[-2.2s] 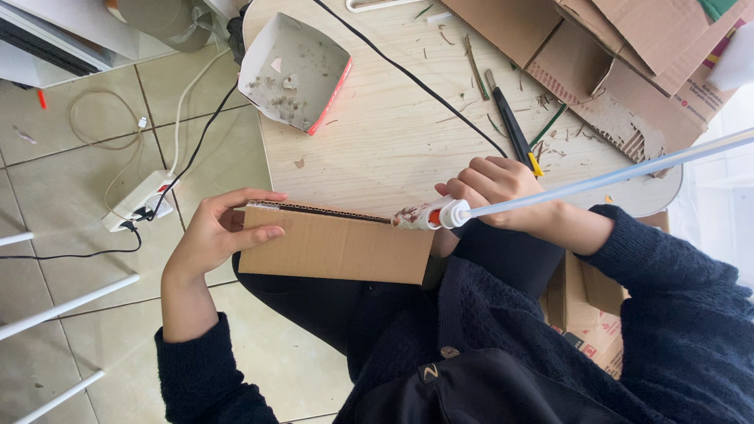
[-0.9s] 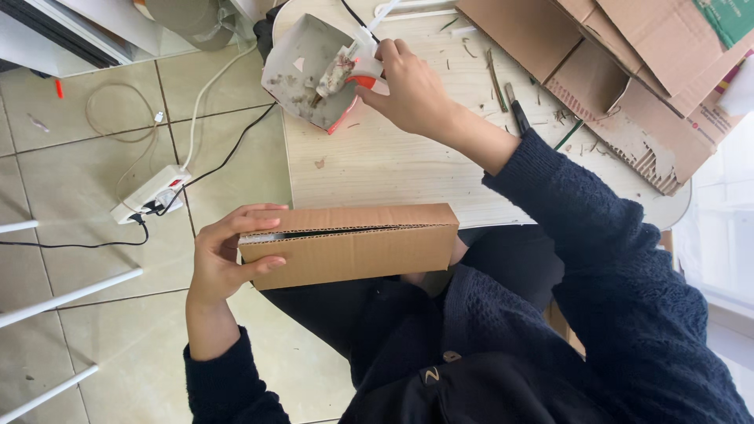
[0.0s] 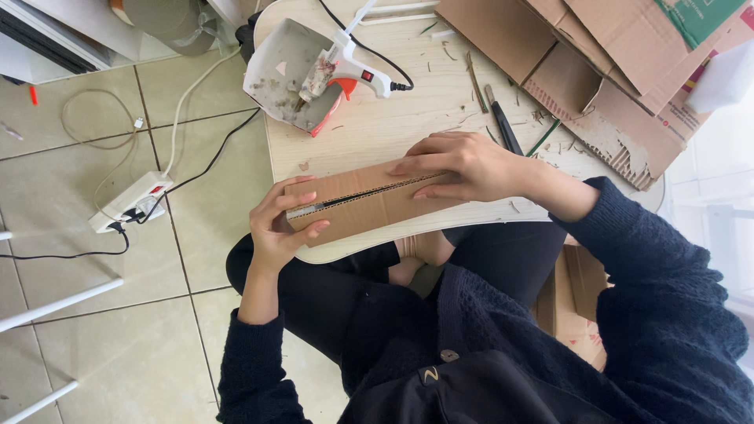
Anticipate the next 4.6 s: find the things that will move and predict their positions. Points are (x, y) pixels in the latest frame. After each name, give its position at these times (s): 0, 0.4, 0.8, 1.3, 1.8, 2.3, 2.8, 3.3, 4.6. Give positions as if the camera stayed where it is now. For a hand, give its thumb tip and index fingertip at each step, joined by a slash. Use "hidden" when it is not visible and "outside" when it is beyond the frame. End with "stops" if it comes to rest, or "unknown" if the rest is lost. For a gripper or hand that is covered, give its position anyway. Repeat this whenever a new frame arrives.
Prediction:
cardboard box with white foam insert: (375, 201) (377, 199) (377, 199) (377, 215) (381, 226) stops
left hand: (330, 221)/(315, 197) (329, 217)/(316, 195) (329, 218)/(316, 195) (337, 245)/(327, 230) (340, 259)/(333, 248) (334, 256)/(330, 248) (345, 258)/(344, 228) (385, 245)/(348, 213) (377, 251)/(337, 220)
right hand: (415, 198)/(396, 176) (414, 195)/(395, 176) (417, 196)/(398, 179) (422, 223)/(405, 211) (423, 237)/(410, 230) (429, 234)/(412, 229) (432, 235)/(414, 232) (431, 235)/(416, 230) (428, 237)/(408, 230)

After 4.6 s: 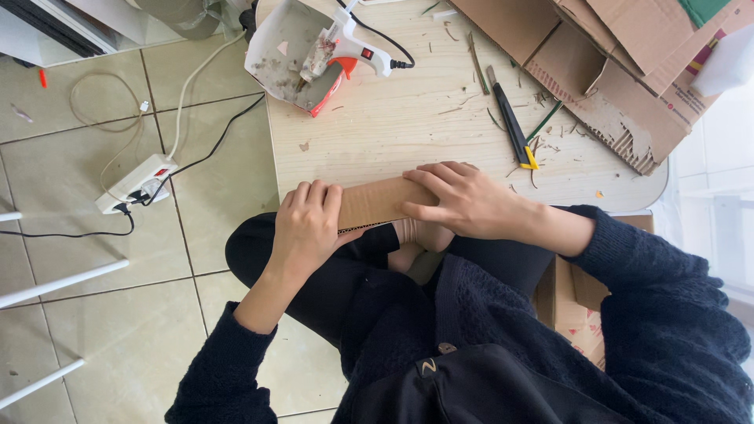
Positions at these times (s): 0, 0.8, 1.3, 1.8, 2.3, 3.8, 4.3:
left hand: (373, 228)/(334, 196) (367, 231)/(334, 196) (366, 229)/(333, 197) (368, 227)/(332, 199) (363, 228)/(333, 196) (364, 235)/(336, 195) (370, 228)/(355, 188)
right hand: (423, 213)/(403, 206) (396, 223)/(396, 185) (393, 218)/(391, 187) (395, 219)/(391, 188) (408, 226)/(392, 167) (425, 218)/(426, 215) (427, 222)/(425, 221)

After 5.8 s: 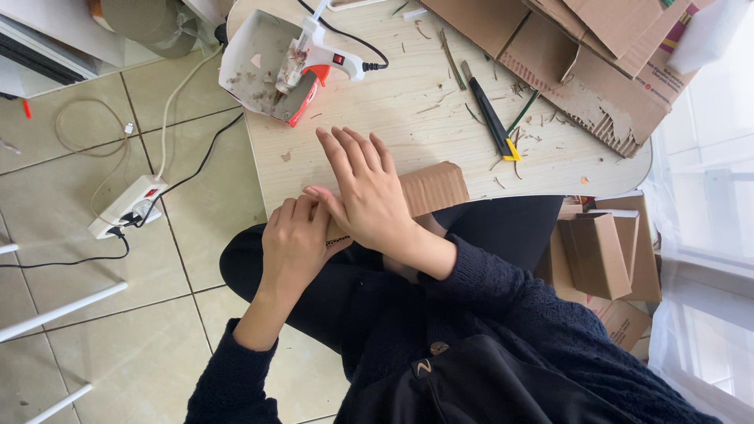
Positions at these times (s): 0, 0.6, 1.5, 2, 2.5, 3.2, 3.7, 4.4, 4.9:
right hand: (305, 188)/(320, 129) (341, 185)/(350, 129) (500, 122)/(504, 91) (338, 209)/(356, 150) (368, 243)/(379, 150) (356, 240)/(350, 165) (363, 210)/(350, 169) (419, 188)/(408, 154) (404, 149)/(404, 111)

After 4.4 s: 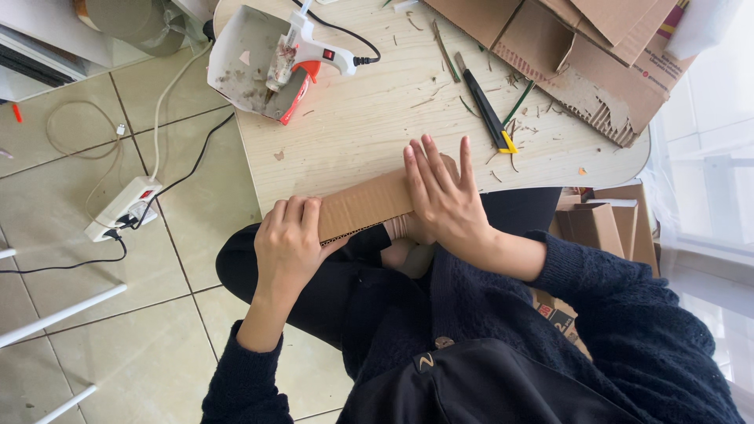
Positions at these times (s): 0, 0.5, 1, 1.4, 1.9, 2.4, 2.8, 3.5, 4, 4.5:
right hand: (415, 184)/(403, 150) (398, 146)/(397, 107) (319, 206)/(333, 155) (290, 247)/(297, 158) (385, 237)/(403, 129) (434, 206)/(442, 168) (449, 189)/(438, 173) (420, 210)/(436, 165) (407, 214)/(404, 174) (328, 284)/(319, 190)

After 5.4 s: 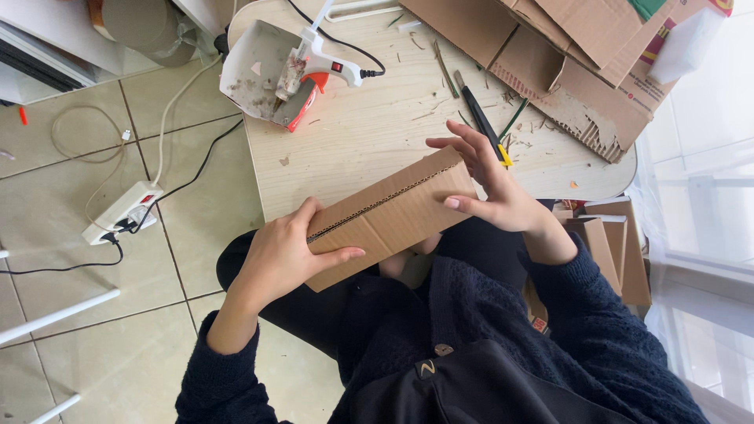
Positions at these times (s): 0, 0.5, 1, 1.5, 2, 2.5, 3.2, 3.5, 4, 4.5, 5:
cardboard box with white foam insert: (379, 219) (379, 230) (382, 229) (377, 231) (374, 225) (374, 225) (373, 226) (376, 226) (381, 222) (378, 226) (377, 238)
left hand: (360, 260)/(326, 224) (362, 262)/(325, 225) (363, 263)/(323, 222) (367, 260)/(330, 215) (363, 243)/(329, 204) (361, 242)/(329, 205) (359, 245)/(327, 208) (361, 247)/(328, 212) (367, 249)/(334, 207) (360, 239)/(339, 192) (354, 255)/(343, 203)
right hand: (447, 203)/(452, 120) (440, 206)/(432, 163) (441, 214)/(438, 175) (409, 251)/(398, 196) (403, 244)/(396, 189) (404, 243)/(400, 191) (402, 249)/(399, 196) (406, 245)/(411, 179) (417, 248)/(417, 190) (423, 250)/(409, 201) (430, 263)/(415, 212)

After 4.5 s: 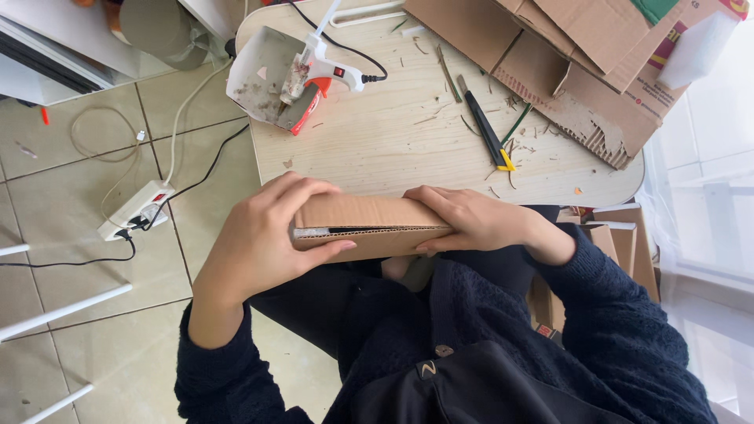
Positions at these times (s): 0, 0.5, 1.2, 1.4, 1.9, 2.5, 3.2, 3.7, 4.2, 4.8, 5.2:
cardboard box with white foam insert: (375, 228) (373, 241) (387, 246) (392, 245) (406, 241) (396, 242) (382, 274) (384, 273) (387, 275) stops
left hand: (354, 242)/(335, 195) (347, 257)/(336, 206) (355, 249)/(346, 214) (355, 247)/(347, 209) (175, 236)/(250, 134) (368, 286)/(333, 198) (394, 310)/(354, 222) (395, 311)/(358, 223) (395, 311)/(363, 226) stops
right hand: (420, 254)/(408, 205) (428, 267)/(415, 215) (442, 277)/(421, 224) (445, 275)/(423, 223) (459, 271)/(439, 220) (447, 273)/(441, 216) (434, 285)/(424, 237) (433, 284)/(426, 240) (438, 290)/(423, 239) stops

